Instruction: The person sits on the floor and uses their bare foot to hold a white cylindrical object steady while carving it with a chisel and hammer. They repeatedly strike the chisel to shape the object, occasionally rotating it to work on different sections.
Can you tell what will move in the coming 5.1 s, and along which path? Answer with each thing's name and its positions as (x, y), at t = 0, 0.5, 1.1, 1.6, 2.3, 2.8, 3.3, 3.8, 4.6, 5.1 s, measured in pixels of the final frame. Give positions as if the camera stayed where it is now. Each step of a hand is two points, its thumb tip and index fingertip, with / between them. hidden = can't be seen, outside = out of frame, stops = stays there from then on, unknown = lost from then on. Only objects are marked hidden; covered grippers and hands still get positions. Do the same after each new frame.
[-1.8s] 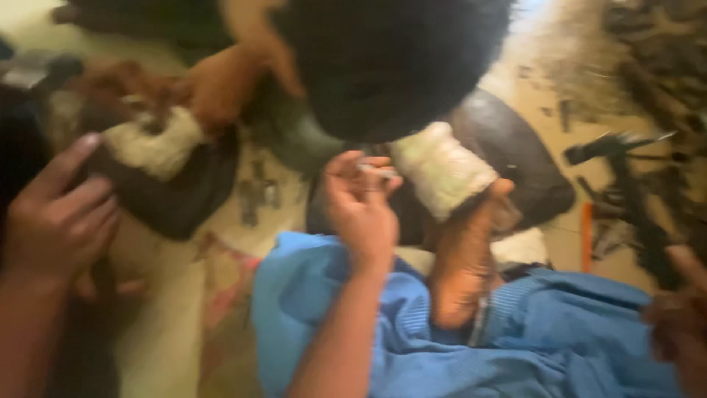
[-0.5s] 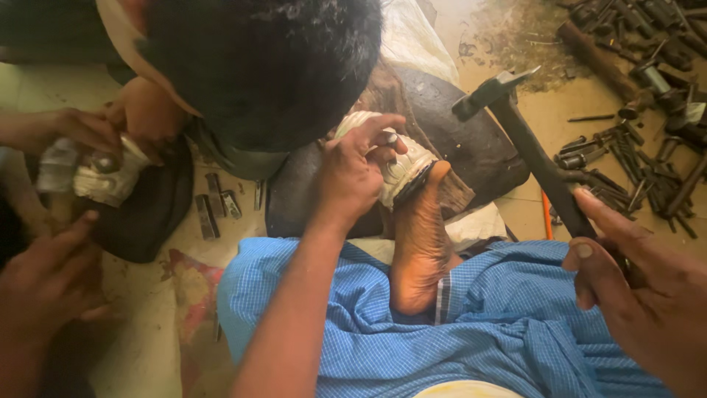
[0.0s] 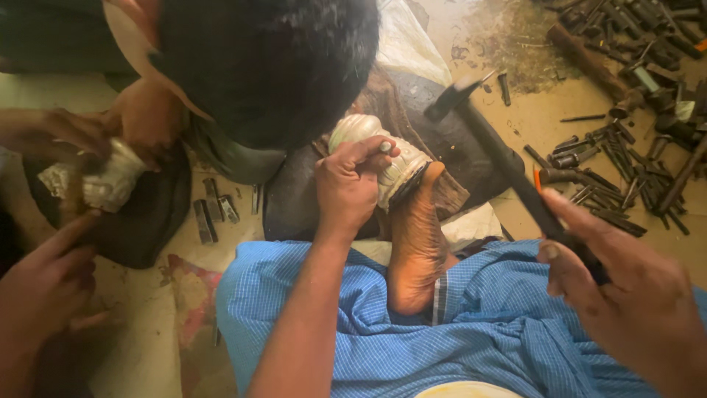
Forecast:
black-handled hammer: (510, 171) (536, 148) (578, 97) (504, 181) (552, 177) (499, 210) (521, 210) (549, 225) (535, 241) (519, 228)
small steel chisel: (383, 148) (385, 147) (396, 148) (405, 149) (416, 152) (421, 158) (425, 164) (430, 170) (274, 119) (316, 126)
left hand: (390, 155)/(392, 138) (389, 152)/(389, 140) (398, 156)/(395, 140) (403, 157)/(405, 141) (396, 166)/(411, 143) (401, 169)/(421, 149) (416, 170)/(423, 157) (411, 170)/(425, 165) (291, 118)/(290, 110) (323, 128)/(328, 125)
right hand: (551, 247)/(553, 187) (593, 239)/(594, 181) (612, 216)/(627, 157) (554, 250)/(556, 218) (572, 261)/(583, 224) (534, 280)/(540, 244) (539, 276)/(539, 243) (556, 279)/(573, 251) (557, 290)/(557, 259) (498, 254)/(515, 201)

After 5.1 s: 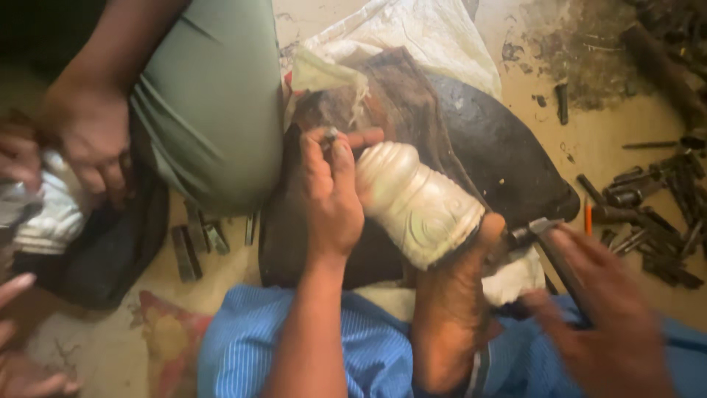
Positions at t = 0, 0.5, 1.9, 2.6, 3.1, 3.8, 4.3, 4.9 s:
black-handled hammer: (570, 282) hidden (591, 323) stops
small steel chisel: (329, 137) (345, 154) (342, 142) (304, 158) (322, 143) (332, 127) (320, 143) (318, 132)
white carved cylinder: (418, 205) (420, 201) (418, 216) (403, 220) (412, 217) (404, 208) (413, 200) (411, 204)
left hand: (339, 141)/(344, 135) (351, 161)/(359, 151) (347, 148)/(356, 142) (308, 162)/(318, 162) (328, 150)/(338, 150) (337, 133)/(346, 129) (333, 145)/(335, 139) (328, 132)/(331, 129)
right hand: (532, 300)/(559, 241) (455, 296)/(467, 198) (432, 330)/(478, 264) (399, 337)/(440, 278) (408, 325)/(450, 264) (379, 271)/(447, 198) (417, 247)/(460, 129) (411, 255)/(477, 142)

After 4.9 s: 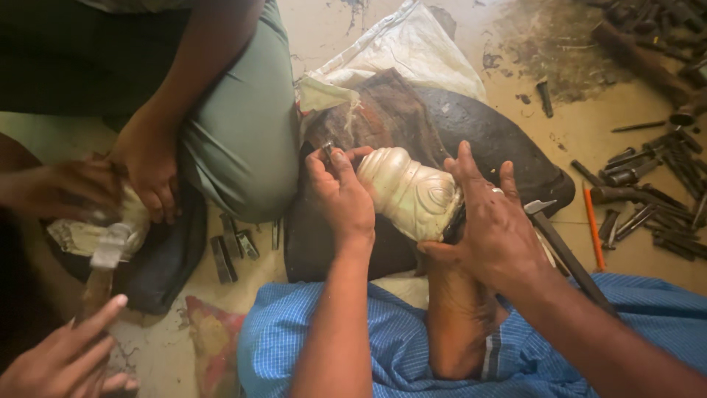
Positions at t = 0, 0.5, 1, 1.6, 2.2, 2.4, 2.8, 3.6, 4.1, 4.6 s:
small steel chisel: (328, 149) (330, 150) (330, 148) (328, 145) (322, 148) (321, 149) (321, 149) (319, 151) (307, 157) (319, 161)
orange pencil: (593, 227) (593, 227) (593, 227) (593, 227) (593, 227) (593, 227) (593, 227) (593, 227) (593, 227) (582, 211)
left hand: (337, 148)/(339, 145) (339, 150)/(343, 148) (339, 150)/(344, 148) (337, 146)/(341, 144) (330, 146)/(332, 144) (331, 149)/(332, 147) (335, 151)/(332, 150) (330, 151)/(329, 149) (319, 152)/(320, 153) (331, 157)/(333, 159)
right hand: (423, 252)/(469, 141) (420, 255)/(465, 147) (414, 261)/(462, 154) (579, 277)/(617, 197) outside outside outside outside/(699, 293) (682, 317)/(699, 294) (578, 223)/(579, 200)

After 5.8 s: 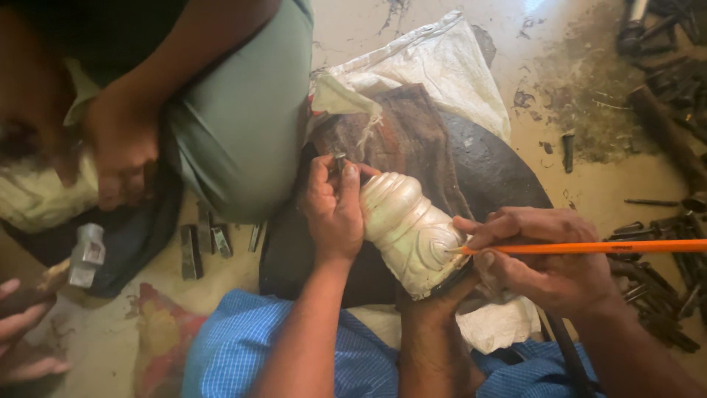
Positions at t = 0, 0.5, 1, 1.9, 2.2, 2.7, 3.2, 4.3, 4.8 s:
black-handled hammer: (566, 343) (566, 343) (566, 343) (588, 359) (596, 371) (580, 365) (583, 327) (643, 384) (587, 368)
small steel chisel: (338, 163) (341, 158) (315, 152) (405, 173) (428, 191) (447, 190) (450, 197) (450, 208) (449, 217)
white carved cylinder: (414, 234) (419, 234) (417, 251) stops
orange pencil: (585, 248) (607, 268) (502, 366) stops
left hand: (351, 167)/(351, 163) (352, 160)/(353, 160) (327, 153)/(327, 142) (410, 190)/(412, 177) (432, 206)/(437, 191) (445, 205)/(455, 195) (448, 209)/(459, 194) (442, 218)/(450, 199) (441, 226)/(450, 207)
right hand: (490, 259)/(476, 241) (513, 257)/(498, 244) (535, 352)/(550, 334) (580, 380)/(578, 357) outside/(593, 360) outside/(594, 351) (596, 386)/(610, 312) outside/(603, 350) outside/(600, 357)

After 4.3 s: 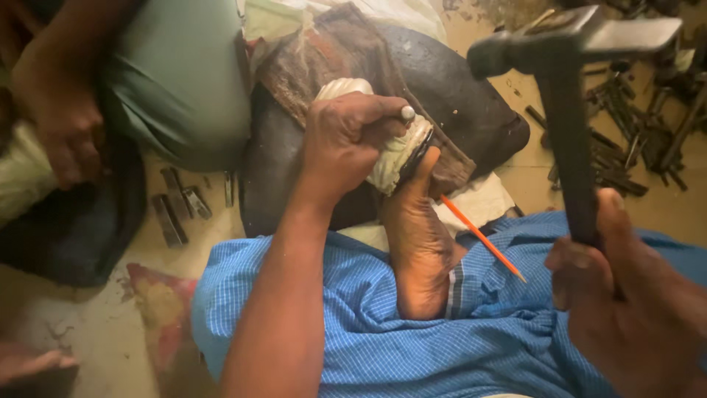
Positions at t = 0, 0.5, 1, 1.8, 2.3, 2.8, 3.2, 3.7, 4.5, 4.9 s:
black-handled hammer: (572, 144) (532, 160) (502, 168) (505, 179) (580, 172) (572, 182) (535, 185) (564, 175) (662, 173) (573, 68)
small steel chisel: (405, 114) (406, 122) (407, 123) (417, 125) (424, 132) (427, 137) (406, 128) (377, 102) (393, 114) (396, 112)
left hand: (401, 127)/(403, 105) (402, 133)/(404, 111) (397, 136)/(404, 114) (404, 138)/(410, 120) (403, 142)/(416, 125) (404, 143)/(418, 128) (391, 131)/(403, 116) (384, 119)/(389, 104) (393, 124)/(400, 109) (390, 127)/(396, 109)
right hand: (556, 248)/(564, 199) (553, 256)/(562, 205) (524, 251)/(532, 209) (534, 262)/(535, 220) (552, 251)/(569, 210) (544, 257)/(553, 222) (546, 251)/(559, 212) (568, 255)/(580, 212) (586, 248)/(592, 203) (525, 236)/(532, 175)

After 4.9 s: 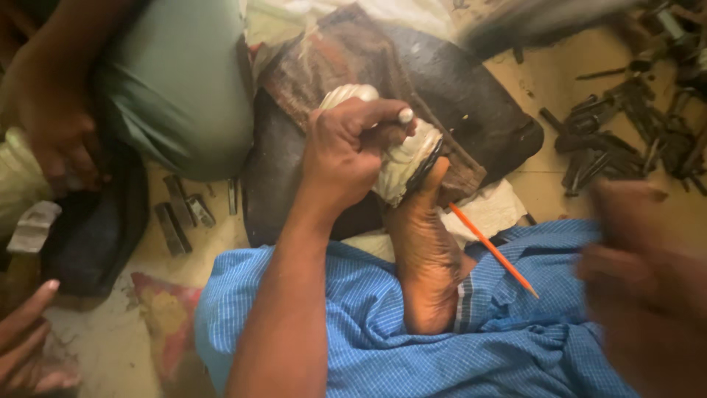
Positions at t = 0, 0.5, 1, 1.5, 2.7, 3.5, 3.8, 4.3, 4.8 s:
black-handled hammer: (597, 77) (588, 183) (566, 205) (549, 211) (535, 213) stops
small steel chisel: (404, 117) (413, 131) (417, 139) (429, 145) (295, 121) (292, 121) (296, 110) (271, 112) (257, 190)
left hand: (397, 133)/(404, 114) (403, 140)/(410, 118) (400, 150)/(413, 129) (407, 155)/(422, 135) (299, 125)/(309, 119) (305, 122)/(306, 117) (307, 108)/(313, 103) (292, 104)/(296, 106) (266, 189)/(260, 174)
right hand: (538, 247)/(547, 185) (552, 270)/(560, 220) (560, 264)/(576, 220) (546, 272)/(558, 232) (398, 231)/(407, 211) (392, 218)/(401, 204) (405, 188)/(414, 174) (576, 235)/(582, 224) (537, 223)/(535, 213)

